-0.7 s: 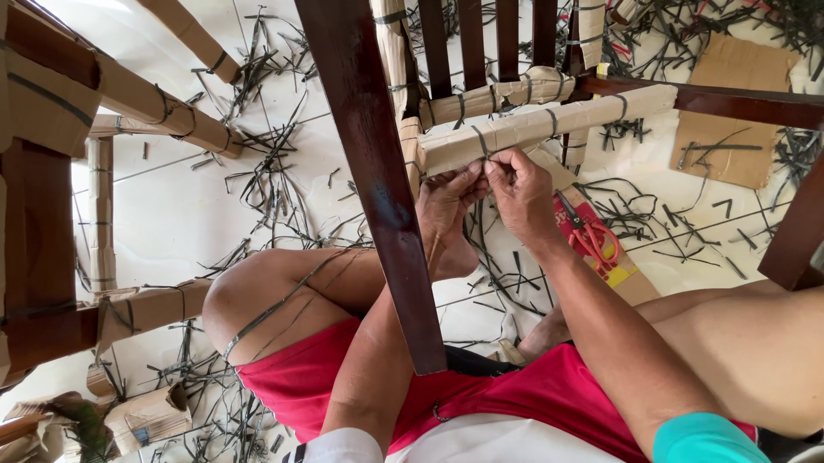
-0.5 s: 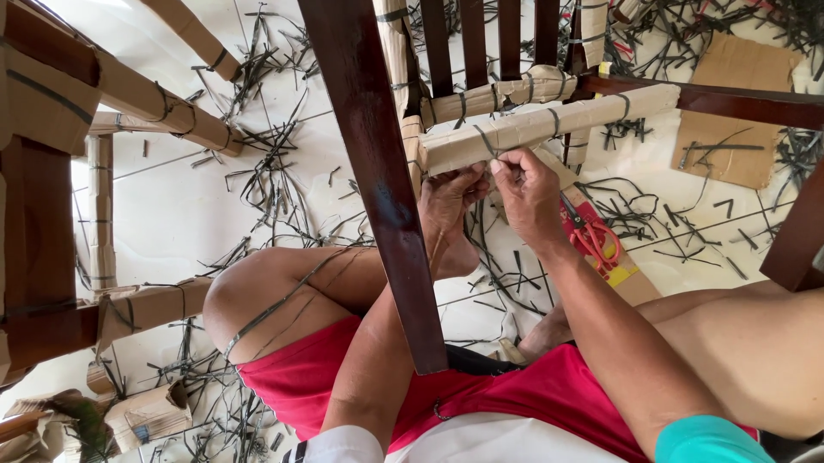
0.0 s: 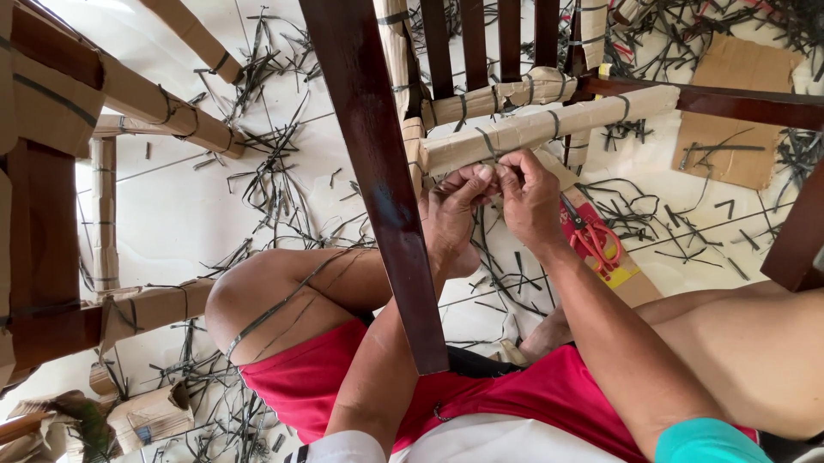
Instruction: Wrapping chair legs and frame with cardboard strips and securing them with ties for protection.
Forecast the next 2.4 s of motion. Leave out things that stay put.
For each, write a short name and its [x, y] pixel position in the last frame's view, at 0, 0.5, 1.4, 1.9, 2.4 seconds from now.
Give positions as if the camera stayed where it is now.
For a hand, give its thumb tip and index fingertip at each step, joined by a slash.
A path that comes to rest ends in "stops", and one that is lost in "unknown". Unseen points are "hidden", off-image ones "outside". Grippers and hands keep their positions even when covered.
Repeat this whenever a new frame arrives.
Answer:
left hand: [490, 171]/[491, 175] [483, 165]/[480, 163] [473, 171]/[447, 172] [411, 207]/[418, 206] [484, 176]/[477, 157]
right hand: [496, 165]/[494, 168] [488, 166]/[490, 170] [478, 164]/[470, 160] [492, 150]/[494, 159] [494, 140]/[498, 151]

